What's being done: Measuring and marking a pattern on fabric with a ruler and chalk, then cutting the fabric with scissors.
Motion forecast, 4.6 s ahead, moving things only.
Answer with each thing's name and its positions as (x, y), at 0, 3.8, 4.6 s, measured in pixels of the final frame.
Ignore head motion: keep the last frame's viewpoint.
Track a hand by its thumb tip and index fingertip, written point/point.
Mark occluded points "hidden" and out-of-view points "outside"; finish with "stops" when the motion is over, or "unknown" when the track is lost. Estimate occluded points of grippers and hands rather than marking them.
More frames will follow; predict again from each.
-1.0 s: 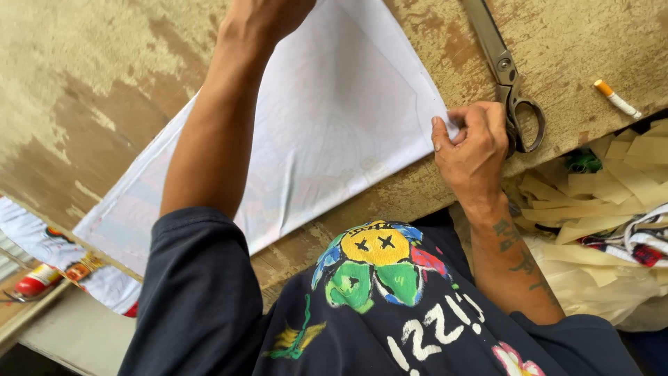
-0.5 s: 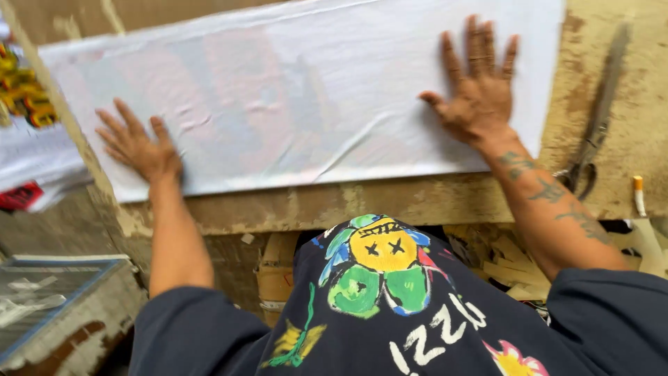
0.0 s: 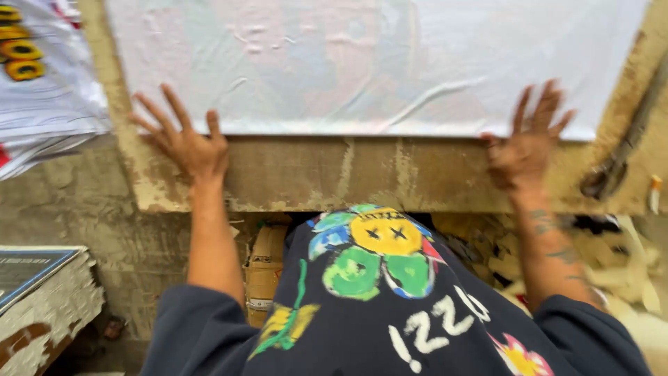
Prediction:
white folded printed fabric: (360, 52) (388, 96) (388, 96)
left hand: (211, 111)/(163, 87) (545, 150)/(557, 98) (587, 129)/(620, 133)

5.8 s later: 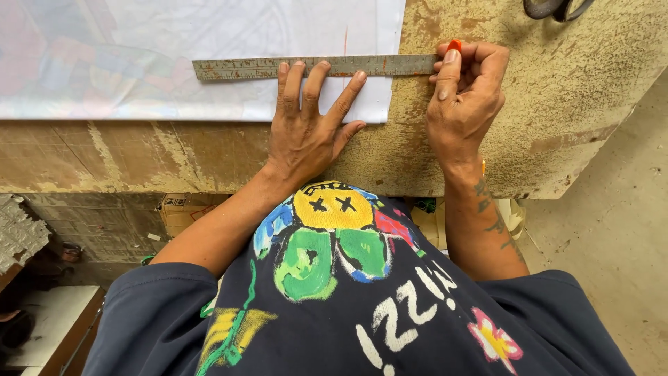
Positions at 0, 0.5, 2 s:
metal ruler: (326, 67) (317, 67) (345, 70)
orange tailor's chalk: (455, 46) (346, 60) hidden
left hand: (367, 120)/(362, 76) (364, 118)/(359, 78) (373, 158)/(372, 121)
right hand: (456, 52)/(458, 54) (355, 60)/(357, 53) (420, 87)/(434, 76)

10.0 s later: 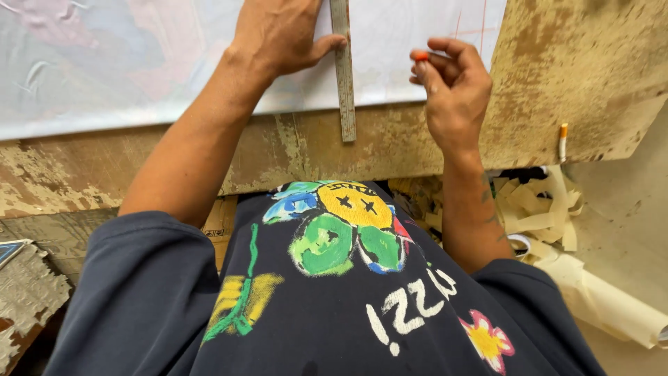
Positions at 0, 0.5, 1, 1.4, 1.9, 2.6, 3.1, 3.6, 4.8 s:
white folded printed fabric: (198, 42) (198, 42) (198, 42) (198, 42) outside (201, 62) stops
metal ruler: hidden (342, 5) (343, 9) (345, 13) (355, 36) (391, 74) (414, 10) (407, 5) (410, 5)
orange tailor's chalk: (420, 55) outside outside hidden hidden hidden hidden hidden hidden

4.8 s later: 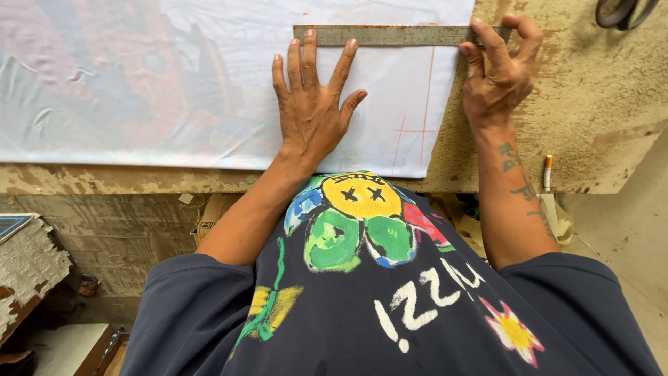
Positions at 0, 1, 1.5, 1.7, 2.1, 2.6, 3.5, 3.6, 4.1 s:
metal ruler: (400, 35) (398, 34) (404, 35) (405, 36) (403, 38) (405, 47) (268, 60) (267, 62) (278, 54)
orange tailor's chalk: hidden (407, 9) (298, 21) (299, 23) (300, 27) (589, 47) (425, 84) (409, 88) (332, 105)
left hand: (365, 88)/(351, 40) (376, 99)/(353, 39) (376, 96)/(343, 43) (375, 96)/(344, 42) (377, 99)/(342, 43) (384, 110)/(361, 53) (266, 53)/(259, 8) (267, 58)/(265, 10) (280, 59)/(281, 1)
right hand: (467, 37)/(475, 20) (400, 17)/(408, 9) (307, 19)/(305, 19) (308, 21)/(304, 20) (314, 19)/(311, 23) (601, 45)/(596, 33) (282, 123)/(299, 112) (293, 126)/(308, 110) (321, 108)/(331, 102)

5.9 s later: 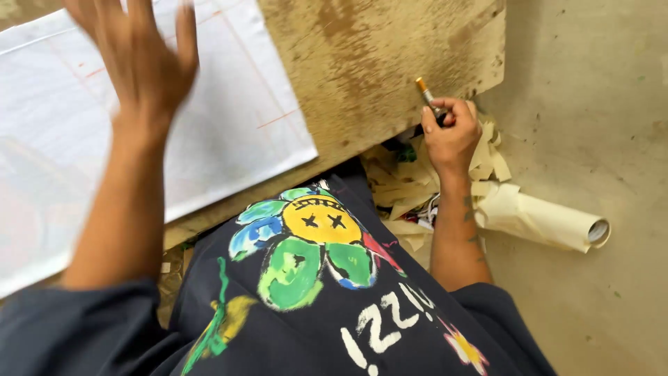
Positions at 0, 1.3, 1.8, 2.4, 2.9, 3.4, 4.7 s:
orange tailor's chalk: hidden hidden hidden (664, 130) (566, 66) (515, 32) (233, 25)
cigarette: (427, 96) hidden hidden (604, 135) (470, 79) (467, 82) hidden
left hand: (186, 9)/outside (295, 156)/(276, 149) (301, 153)/(287, 143) (320, 163)/(306, 146) (313, 163)/(306, 145) (313, 162)/(301, 147) (298, 14)/outside

